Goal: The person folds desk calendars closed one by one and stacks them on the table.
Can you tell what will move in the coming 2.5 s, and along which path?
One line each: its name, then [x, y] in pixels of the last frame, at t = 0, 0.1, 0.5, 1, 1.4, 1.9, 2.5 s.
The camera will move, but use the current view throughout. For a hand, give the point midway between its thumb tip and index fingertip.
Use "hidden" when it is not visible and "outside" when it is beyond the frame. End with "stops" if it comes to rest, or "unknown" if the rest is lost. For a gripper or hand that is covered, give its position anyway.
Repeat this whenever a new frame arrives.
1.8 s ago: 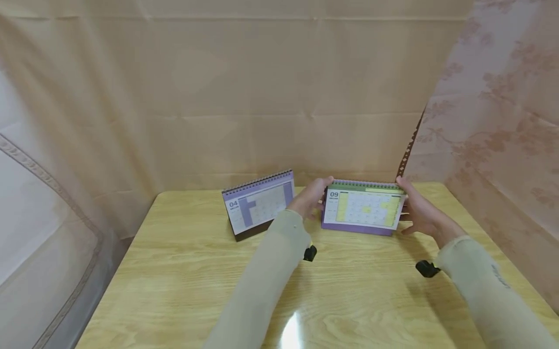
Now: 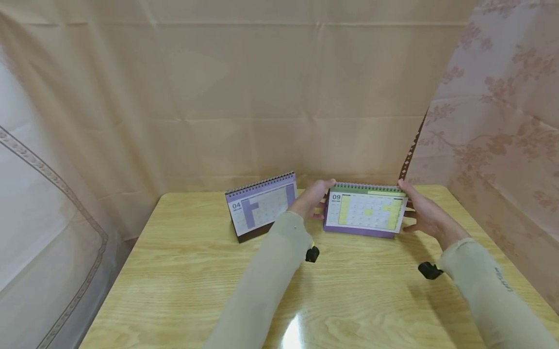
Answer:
left hand: [338, 187] [338, 186] [334, 180] [335, 178] [334, 176] [338, 183] [338, 183]

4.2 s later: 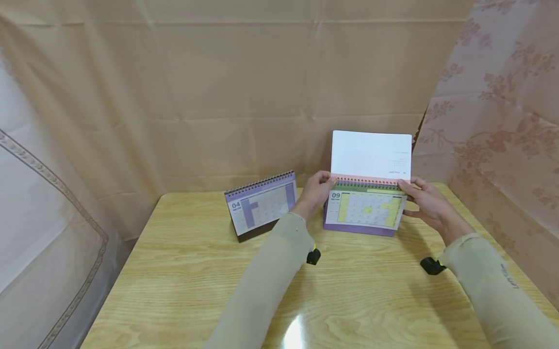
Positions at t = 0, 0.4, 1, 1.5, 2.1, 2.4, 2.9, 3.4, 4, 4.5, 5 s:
purple 2027 desk calendar: [367, 191] [368, 190] [368, 191] [369, 192] [369, 193] [370, 194] [370, 196] [370, 198] [368, 203] stops
right hand: [397, 182] [396, 181] [399, 185] [400, 185] [399, 182] [399, 181] [400, 184] [401, 186] [401, 184] [401, 185] [410, 186]

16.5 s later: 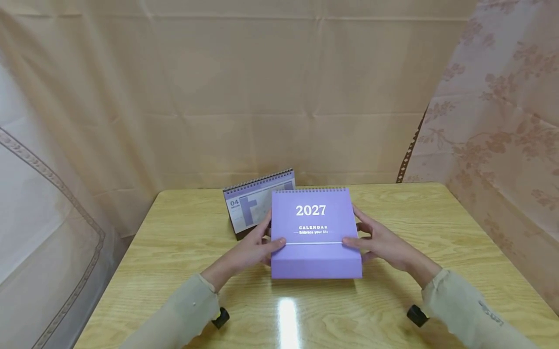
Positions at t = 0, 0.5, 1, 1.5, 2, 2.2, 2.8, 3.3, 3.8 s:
purple 2027 desk calendar: [314, 233] [315, 234] [315, 237] [315, 243] [317, 248] [315, 249] [316, 253] [317, 255] [319, 257]
left hand: [281, 221] [282, 221] [282, 222] [284, 227] [286, 236] [284, 237] [288, 240] [288, 243] [290, 247]
right hand: [347, 221] [348, 223] [348, 225] [348, 229] [348, 234] [347, 235] [347, 242] [346, 247] [348, 249]

